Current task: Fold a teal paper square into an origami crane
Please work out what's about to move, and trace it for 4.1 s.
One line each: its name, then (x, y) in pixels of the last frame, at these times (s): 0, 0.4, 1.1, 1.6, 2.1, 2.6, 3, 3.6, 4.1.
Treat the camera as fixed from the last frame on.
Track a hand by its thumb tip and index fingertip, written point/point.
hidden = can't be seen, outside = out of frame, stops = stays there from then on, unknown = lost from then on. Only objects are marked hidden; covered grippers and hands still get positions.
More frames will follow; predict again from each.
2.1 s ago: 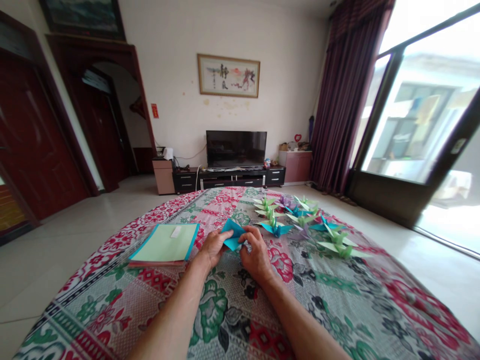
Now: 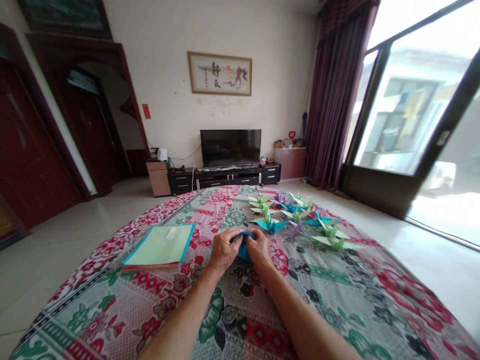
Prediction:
partly folded teal origami paper: (244, 246) (244, 241) (238, 237) (237, 234) (230, 234) (231, 235) (231, 238) (238, 240) (242, 245)
left hand: (243, 238)/(247, 234) (242, 237)/(246, 233) (235, 231)/(240, 233) (236, 230)/(239, 234) (232, 232)/(232, 234) (233, 233)/(232, 233) (231, 231)/(231, 235) (236, 232)/(238, 235) (241, 236)/(246, 231)

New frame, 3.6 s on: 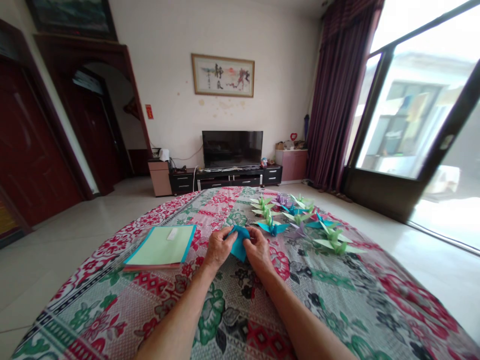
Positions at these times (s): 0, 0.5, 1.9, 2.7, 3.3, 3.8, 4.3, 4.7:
partly folded teal origami paper: (239, 242) (244, 247) (236, 240) (236, 240) (239, 257) (226, 240) (226, 238) (230, 241)
left hand: (237, 233)/(239, 237) (243, 238)/(247, 232) (235, 229)/(234, 238) (236, 229)/(237, 235) (245, 244)/(248, 244) (225, 227)/(227, 228) (226, 227)/(226, 230) (231, 229)/(230, 233)
right hand: (246, 240)/(245, 229) (251, 238)/(250, 229) (244, 241)/(239, 227) (237, 245)/(236, 228) (244, 233)/(240, 241) (249, 231)/(244, 232) (243, 241)/(238, 236) (242, 236)/(241, 239)

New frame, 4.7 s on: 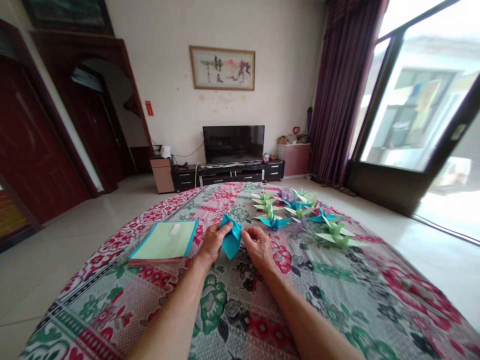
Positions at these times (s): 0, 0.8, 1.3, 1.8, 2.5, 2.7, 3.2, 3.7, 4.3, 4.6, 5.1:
right hand: (243, 231)/(242, 234) (244, 234)/(242, 236) (238, 239)/(234, 238) (237, 242)/(232, 242) (239, 239)/(234, 237) (240, 237)/(236, 238) (244, 231)/(240, 231) (248, 229)/(243, 228) (242, 231)/(241, 232) (241, 232)/(242, 235) (242, 233)/(242, 238)

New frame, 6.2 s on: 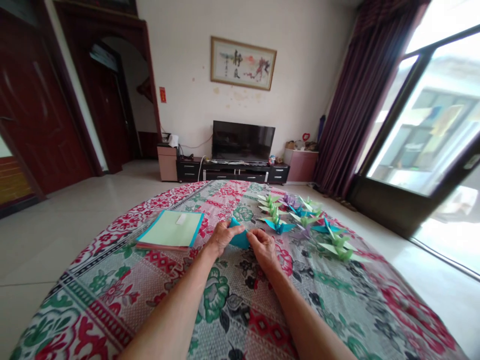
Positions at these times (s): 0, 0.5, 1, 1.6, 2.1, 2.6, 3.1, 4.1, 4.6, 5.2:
partly folded teal origami paper: (239, 235) (237, 239) (238, 239) (244, 227) (245, 230) (246, 231) (247, 230) (251, 232) stops
left hand: (245, 228)/(241, 231) (239, 222)/(234, 228) (239, 220)/(237, 230) (244, 234)/(241, 238) (244, 240)/(241, 243) (238, 245)/(241, 226) (239, 242)/(241, 231) (242, 236)/(249, 236) (240, 238)/(252, 235) (242, 228)/(244, 223)
right hand: (248, 233)/(248, 240) (248, 235)/(248, 242) (248, 232)/(245, 237) (252, 229)/(249, 226) (253, 232)/(249, 230) (254, 231)/(251, 229) (255, 232)/(251, 230) (259, 231)/(253, 232) (256, 235)/(251, 231) (254, 234)/(248, 233)

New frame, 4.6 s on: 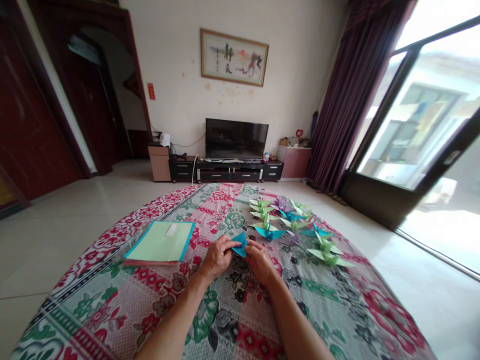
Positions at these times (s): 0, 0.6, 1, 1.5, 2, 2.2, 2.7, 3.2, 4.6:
left hand: (230, 249)/(242, 246) (231, 239)/(234, 233) (233, 240)/(238, 242) (234, 242)/(236, 245) (236, 247)/(237, 246) (236, 247)/(235, 248) (231, 245)/(233, 245) (232, 248)/(234, 247) (232, 244)/(230, 250)
right hand: (245, 246)/(241, 242) (243, 245)/(238, 243) (241, 244)/(238, 244) (239, 246)/(239, 246) (237, 246)/(236, 246) (240, 244)/(236, 247) (241, 250)/(236, 241) (240, 244)/(235, 246) (236, 243)/(232, 251)

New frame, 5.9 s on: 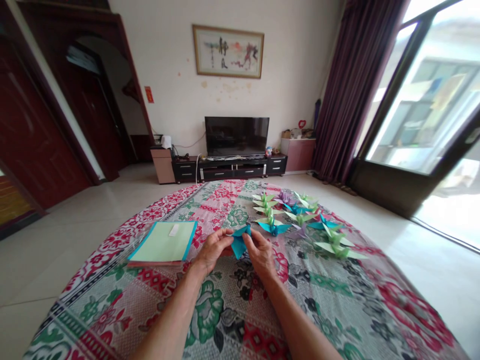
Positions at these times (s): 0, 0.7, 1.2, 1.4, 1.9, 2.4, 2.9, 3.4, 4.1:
partly folded teal origami paper: (241, 241) (245, 242) (245, 246) (245, 246) (245, 248) (245, 245) (244, 247) (242, 250) (240, 248)
left hand: (234, 237)/(233, 232) (236, 240)/(238, 237) (236, 242)/(239, 240) (236, 243)/(240, 240) (236, 242)/(239, 242) (234, 240)/(238, 242) (234, 242)/(237, 245) stops
right hand: (244, 236)/(243, 230) (242, 237)/(243, 231) (240, 242)/(242, 229) (240, 242)/(242, 229) (238, 244)/(239, 232) (238, 243)/(239, 232) (237, 242)/(239, 232) (240, 242)/(238, 233) (240, 245)/(237, 238)

